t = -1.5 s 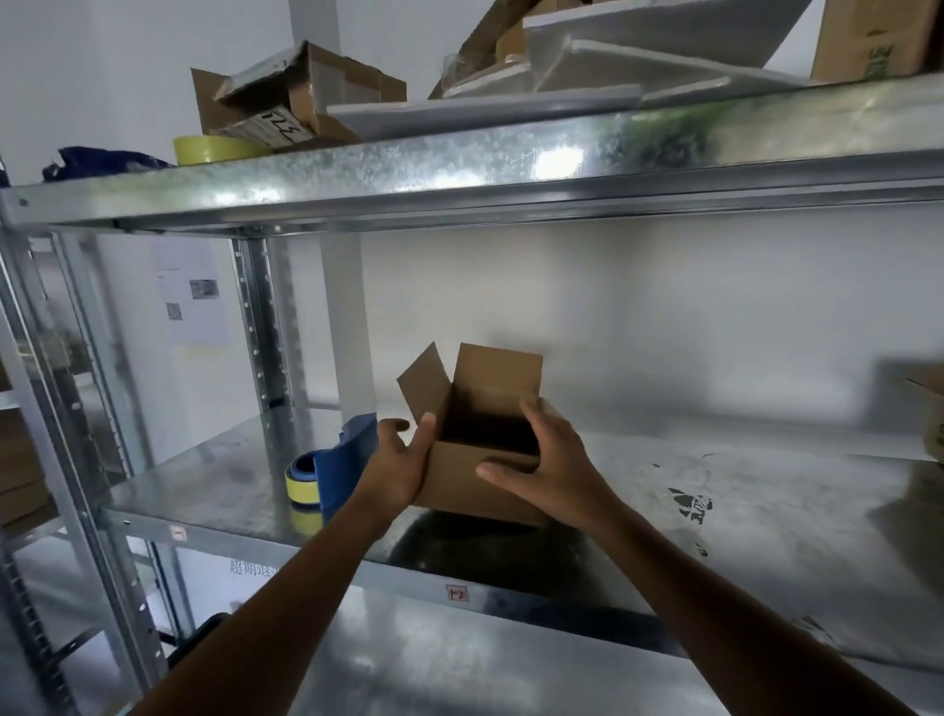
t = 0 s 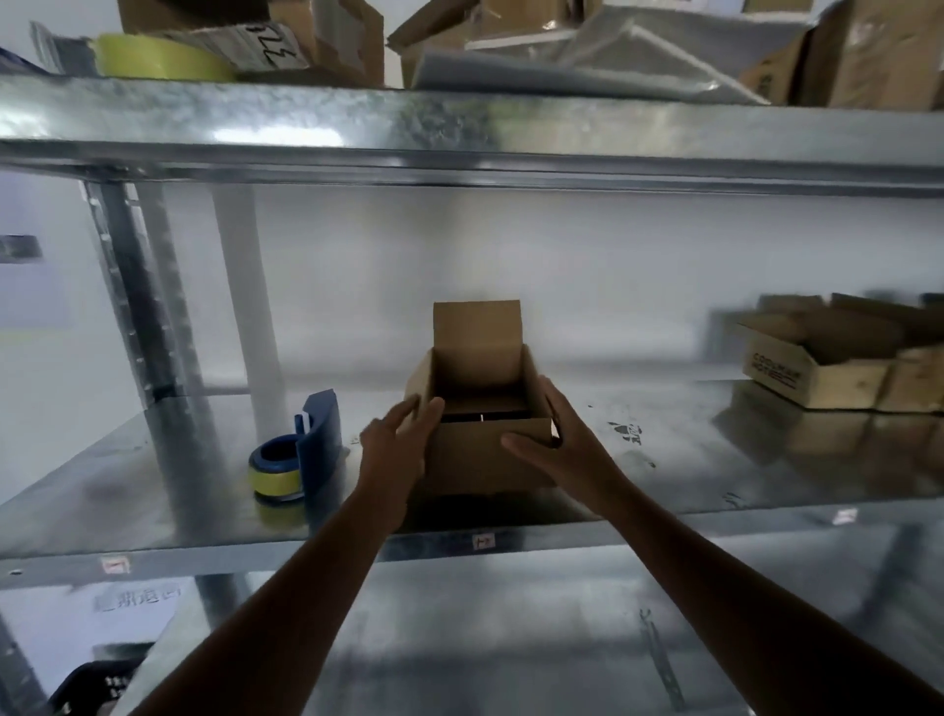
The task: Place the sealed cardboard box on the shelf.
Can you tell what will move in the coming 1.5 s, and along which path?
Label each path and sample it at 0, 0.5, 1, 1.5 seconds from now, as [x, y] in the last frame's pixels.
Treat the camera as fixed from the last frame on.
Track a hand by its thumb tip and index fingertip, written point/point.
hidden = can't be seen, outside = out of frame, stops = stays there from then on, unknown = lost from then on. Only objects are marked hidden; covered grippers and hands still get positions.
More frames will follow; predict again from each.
small open brown cardboard box: [479, 418] [634, 439] [764, 405] [727, 354]
left hand: [439, 398]/[422, 395] [570, 431]/[549, 414] [709, 402]/[683, 395] [684, 352]/[663, 354]
right hand: [497, 434]/[525, 370] [687, 459]/[708, 386] outside [877, 361]/[868, 340]

